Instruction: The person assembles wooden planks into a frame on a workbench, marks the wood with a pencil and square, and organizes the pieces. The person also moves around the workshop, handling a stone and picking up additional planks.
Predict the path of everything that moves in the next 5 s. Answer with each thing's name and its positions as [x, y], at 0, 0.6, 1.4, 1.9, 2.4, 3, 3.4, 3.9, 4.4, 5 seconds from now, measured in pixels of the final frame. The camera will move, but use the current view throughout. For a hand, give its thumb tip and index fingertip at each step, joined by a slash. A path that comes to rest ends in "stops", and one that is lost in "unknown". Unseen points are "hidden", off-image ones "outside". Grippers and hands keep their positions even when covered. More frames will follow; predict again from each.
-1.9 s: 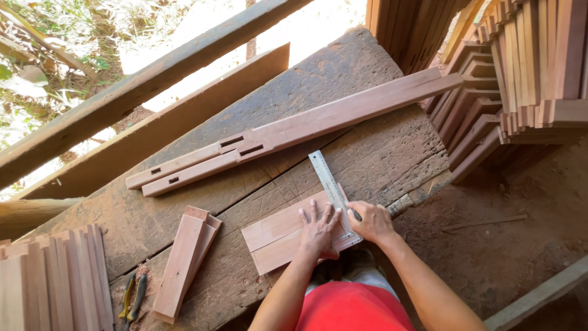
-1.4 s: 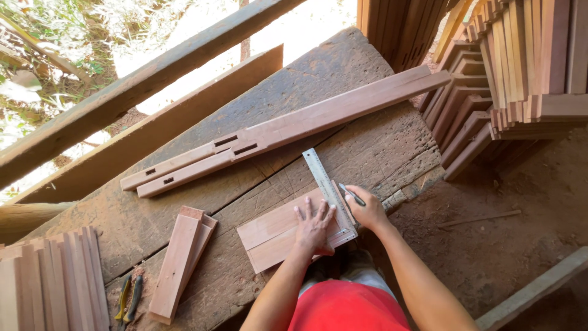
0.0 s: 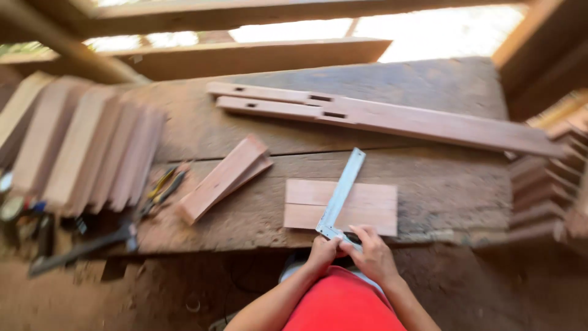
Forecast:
metal try square: [339, 198] [301, 195] [296, 192] [294, 192] [291, 191] [285, 199] [287, 199] [295, 197] [294, 195] [295, 191]
black marking pen: [360, 247] [343, 245] [335, 241] [330, 241] [331, 239] [294, 187] [282, 187] [278, 188] [293, 164] [327, 176]
left hand: [338, 242]/[341, 238] [325, 257]/[320, 255] [322, 234]/[322, 203] [320, 231]/[321, 200] [316, 239]/[320, 200] [307, 225]/[314, 211] [308, 224]/[317, 216] [318, 222]/[324, 209] [318, 218]/[323, 208] [317, 241]/[321, 206]
right hand: [345, 248]/[351, 231] [341, 246]/[338, 229] [335, 242]/[332, 227] [329, 242]/[328, 228] [328, 244]/[327, 225] [282, 199]/[281, 188] [277, 201]/[279, 195] [278, 202]/[282, 196] [290, 171]/[289, 170] [333, 241]/[326, 225]

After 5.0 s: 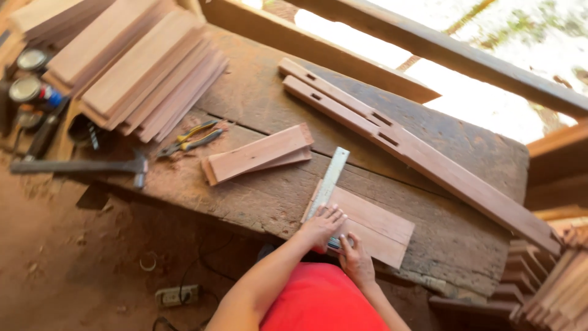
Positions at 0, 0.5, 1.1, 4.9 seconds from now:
metal try square: [325, 191] [328, 183] [251, 188] hidden
black marking pen: [366, 191] [387, 214] [381, 209] outside
short reddish wooden plank: [369, 213] [369, 213] [369, 201] hidden
left hand: [324, 246]/[344, 217] [334, 243]/[340, 234] [296, 235]/[291, 221] outside
right hand: [342, 254]/[343, 236] [378, 227]/[395, 211] [374, 218]/[388, 209] outside

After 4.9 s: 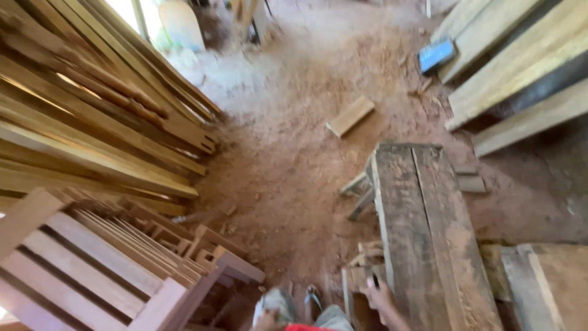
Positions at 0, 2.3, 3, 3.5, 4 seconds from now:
black marking pen: [376, 280] [377, 224] [332, 250] [292, 273] outside
wooden stool with octagonal seat: [364, 276] [369, 224] [341, 267] [315, 307] outside
left hand: [289, 322]/[278, 302] outside [317, 314]/[315, 321] outside outside
right hand: [369, 283]/[368, 287] [380, 228]/[378, 221] unknown

